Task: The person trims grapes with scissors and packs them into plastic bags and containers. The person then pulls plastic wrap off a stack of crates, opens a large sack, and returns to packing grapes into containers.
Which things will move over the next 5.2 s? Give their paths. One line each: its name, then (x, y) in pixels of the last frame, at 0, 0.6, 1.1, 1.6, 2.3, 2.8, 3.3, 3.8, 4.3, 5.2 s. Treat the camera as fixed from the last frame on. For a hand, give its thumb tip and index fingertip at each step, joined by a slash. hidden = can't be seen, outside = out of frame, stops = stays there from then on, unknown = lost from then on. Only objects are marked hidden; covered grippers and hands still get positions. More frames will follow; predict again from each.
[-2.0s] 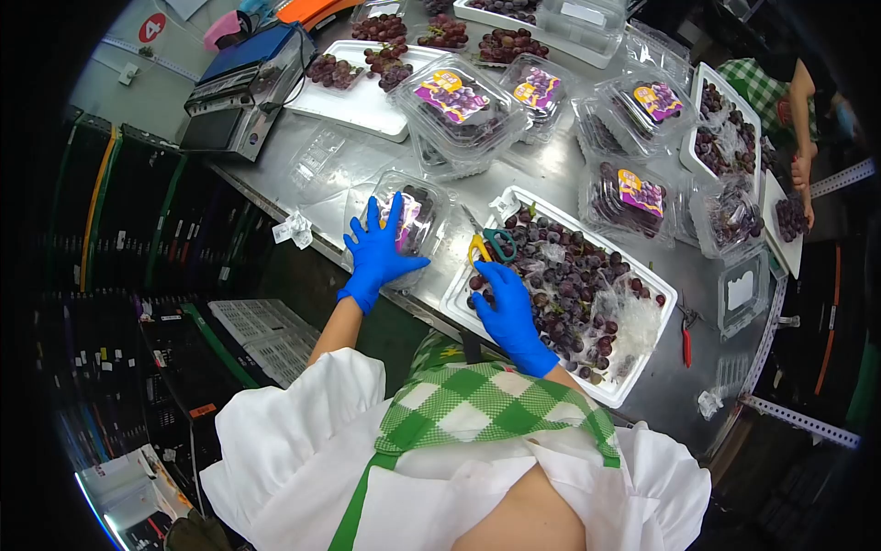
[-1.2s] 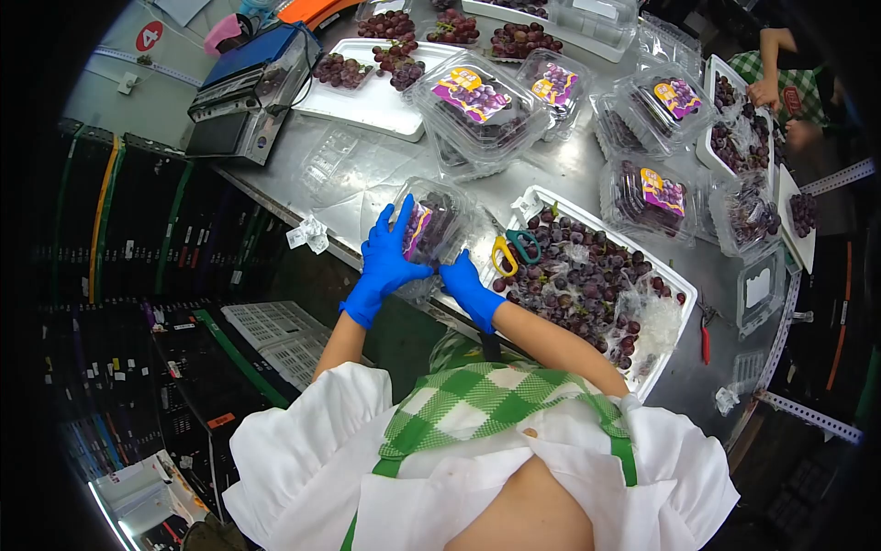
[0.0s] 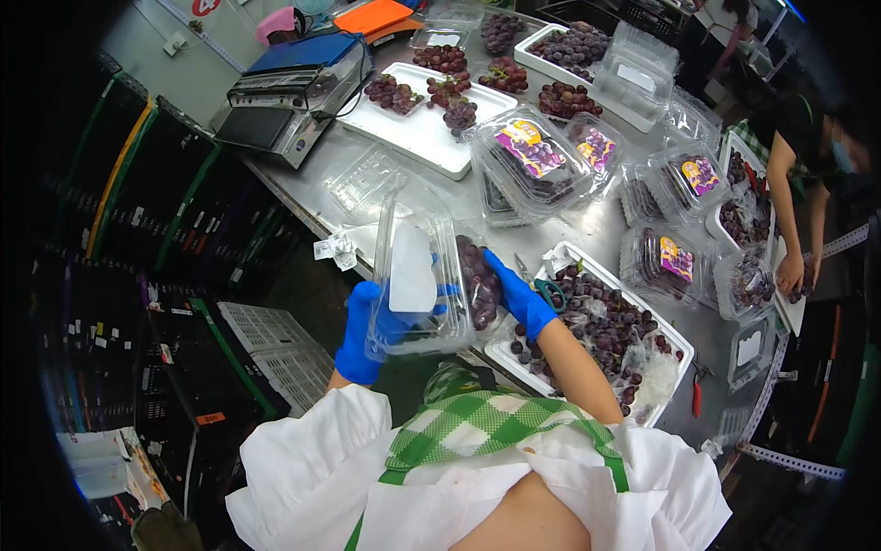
clear clamshell container with purple label: (438, 280) (426, 297) (415, 303) (440, 281) stops
plastic-wrapped tray of grapes: (476, 284) (488, 300) (539, 307) (609, 338) (613, 351) (591, 311) (613, 315) (612, 325) (624, 327) (639, 328)
left hand: (373, 285)/(425, 254) (376, 316)/(394, 287) (387, 320)/(354, 293) (384, 299)/(373, 274) (586, 333)/(583, 290) (568, 299)/(592, 294) (570, 294)/(596, 291) (598, 308)/(628, 306) (583, 310)/(606, 306) (591, 309)/(618, 297)
right hand: (487, 255)/(470, 255) (509, 276)/(487, 270) (576, 284)/(534, 267) (638, 323)/(614, 310) (654, 340)/(632, 317) (661, 358)/(663, 325) (654, 363)/(658, 333) (664, 364)/(673, 333) (678, 340)/(667, 309) (692, 359)/(687, 319)

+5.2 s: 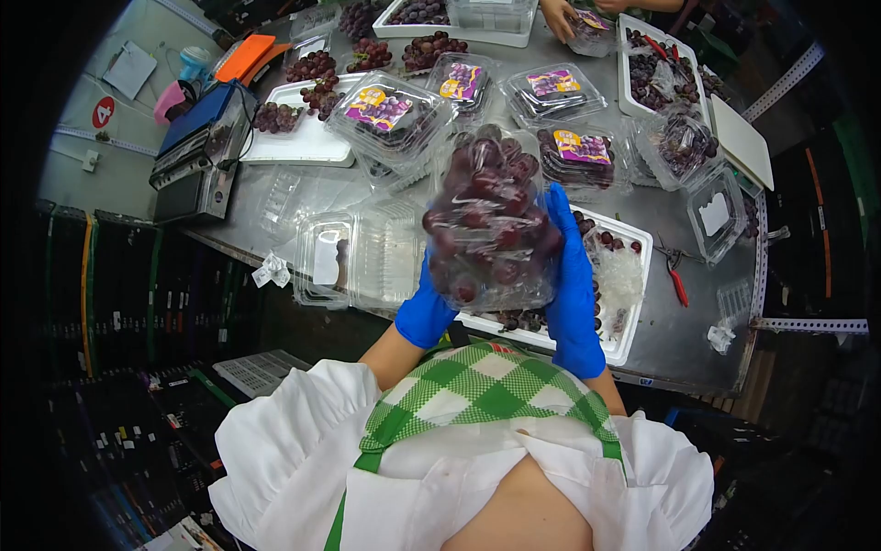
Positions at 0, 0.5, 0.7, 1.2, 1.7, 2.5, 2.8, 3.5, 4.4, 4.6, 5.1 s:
plastic-wrapped tray of grapes: (491, 220) (499, 221) (507, 225) (506, 233) (493, 242) (477, 268) (463, 295) (435, 318) (436, 341) (441, 335) (446, 328)
left hand: (442, 223)/(484, 202) (448, 214)/(483, 206) (450, 207)/(485, 206) (445, 221)/(486, 216) (445, 230)/(483, 218) (440, 246)/(477, 245) (423, 273)/(456, 271) (420, 312)/(442, 290) (433, 317)/(445, 314) (437, 313)/(450, 310) (442, 288)/(458, 296)
right hand: (570, 229)/(556, 189) (575, 222)/(551, 198) (570, 215)/(560, 187) (571, 250)/(560, 209) (559, 267)/(557, 217) (539, 198)/(516, 187) (477, 222)/(460, 224) (450, 244)/(438, 256) (490, 303)/(481, 280) (495, 299)/(486, 278) (524, 282)/(513, 259)

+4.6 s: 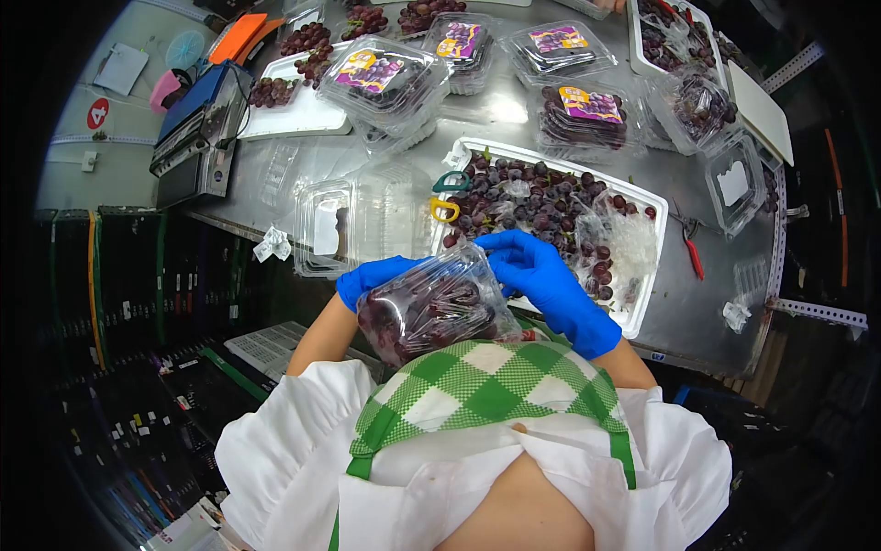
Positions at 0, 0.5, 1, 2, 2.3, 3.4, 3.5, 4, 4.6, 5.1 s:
plastic-wrapped tray of grapes: (435, 306) (444, 297) (444, 292) (455, 290) (446, 293) (428, 269) (429, 260) (444, 256) (476, 241) (486, 245)
red-handled shears: (690, 240) (690, 240) (690, 240) (690, 240) (690, 240) (690, 240) (690, 240) (693, 245) (690, 246) (587, 282)
left hand: (432, 282)/(448, 278) (438, 255)/(457, 263) (434, 258)/(450, 257) (448, 264)/(470, 269) (437, 262)/(461, 267) (422, 244)/(449, 245) (419, 238)/(447, 237) (429, 214)/(453, 215) (449, 205)/(472, 212) (453, 206)/(473, 214)
right hand: (492, 267)/(482, 244) (523, 247)/(511, 222) (505, 249)/(497, 214) (540, 202)/(520, 217) (536, 215)/(503, 209) (474, 320)/(424, 300) (482, 304)/(444, 285) (667, 234)/(684, 214) (689, 258)/(703, 244) (591, 283)/(592, 275)

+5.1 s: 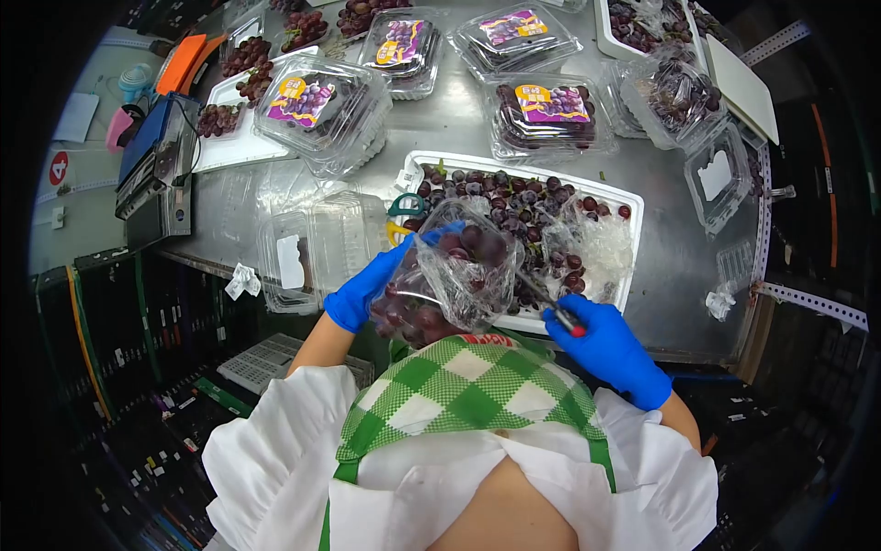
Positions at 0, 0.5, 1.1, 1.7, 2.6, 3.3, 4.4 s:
plastic-wrapped tray of grapes: (446, 275) (435, 278) (442, 273) (439, 277) (412, 241) (417, 248) (471, 280)
red-handled shears: (555, 309) (535, 304) (535, 300) (566, 288) (631, 253) (639, 262) (635, 332)
left hand: (407, 240)/(430, 243) (411, 237)/(447, 233) (415, 236)/(445, 237) (406, 241)/(437, 244) (376, 228)/(404, 213) (393, 232)/(421, 214) (449, 227)/(483, 225)
right hand: (553, 326)/(556, 314) (532, 323)/(554, 302) (531, 318)/(549, 296) (560, 302)/(577, 286) (612, 259)/(647, 242) (623, 257)/(652, 240) (487, 130)/(476, 142)

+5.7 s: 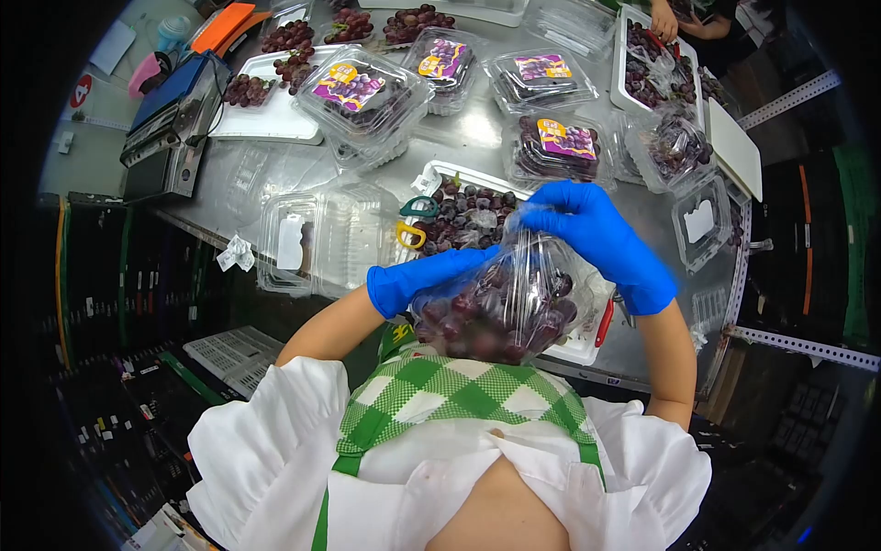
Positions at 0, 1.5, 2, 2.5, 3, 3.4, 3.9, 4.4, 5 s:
plastic-wrapped tray of grapes: (496, 300) (488, 296) (492, 303) (495, 306) (492, 310) (489, 314) (491, 311) (477, 297) (480, 241)
left hand: (496, 253)/(517, 261) (460, 252)/(488, 255) (473, 262)/(500, 268) (471, 265)/(497, 273) (472, 267)/(498, 275) (472, 265)/(495, 278) (469, 284)/(494, 280) (475, 289)/(494, 263) (455, 218)/(487, 202)
right hand: (527, 215)/(523, 213) (541, 240)/(516, 235) (579, 230)/(591, 209) (551, 215)/(528, 228) (522, 238)/(512, 250) (518, 279)/(513, 237) (572, 245)/(509, 244) (550, 266)/(514, 250) (542, 209)/(515, 197)

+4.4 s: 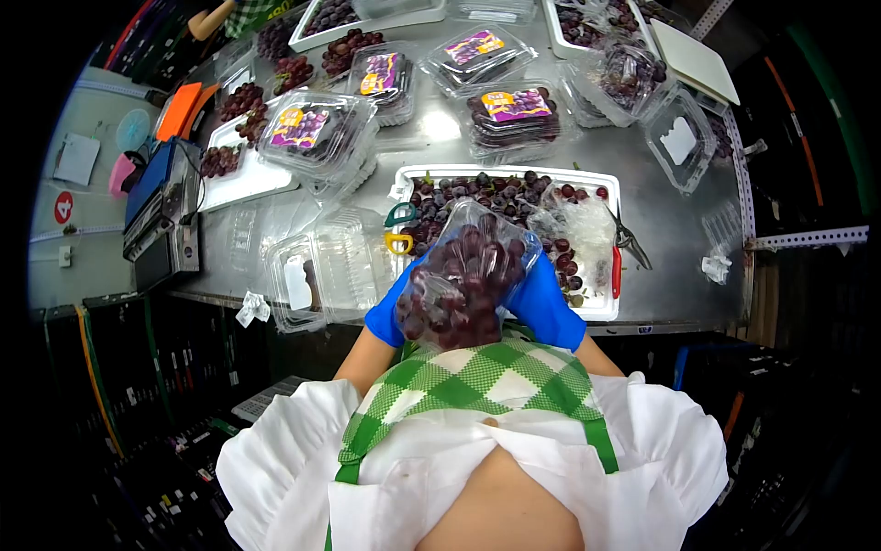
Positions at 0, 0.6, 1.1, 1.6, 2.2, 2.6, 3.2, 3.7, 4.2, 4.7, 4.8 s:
plastic-wrapped tray of grapes: (465, 278) (449, 224) (447, 213) (452, 194) (464, 203) (469, 229) (338, 299) (319, 326) (353, 305) (357, 287) (355, 266)
left hand: (460, 272)/(472, 242) (416, 211)/(442, 186) (421, 200)/(443, 177) (384, 183)/(425, 172) (397, 204)/(429, 188) (398, 247)/(399, 220) (305, 331)/(324, 297) (278, 330)/(304, 307) (312, 338)/(329, 320) (334, 316)/(332, 319) (318, 312)/(315, 316)
right hand: (527, 228)/(487, 223) (498, 175)/(471, 173) (501, 137)/(483, 125) (505, 170)/(474, 164) (508, 190)/(473, 178) (494, 202)/(467, 201) (370, 255)/(350, 257) (282, 257)/(297, 271) (341, 230)/(341, 245) (354, 217)/(351, 230) (362, 207)/(356, 216)

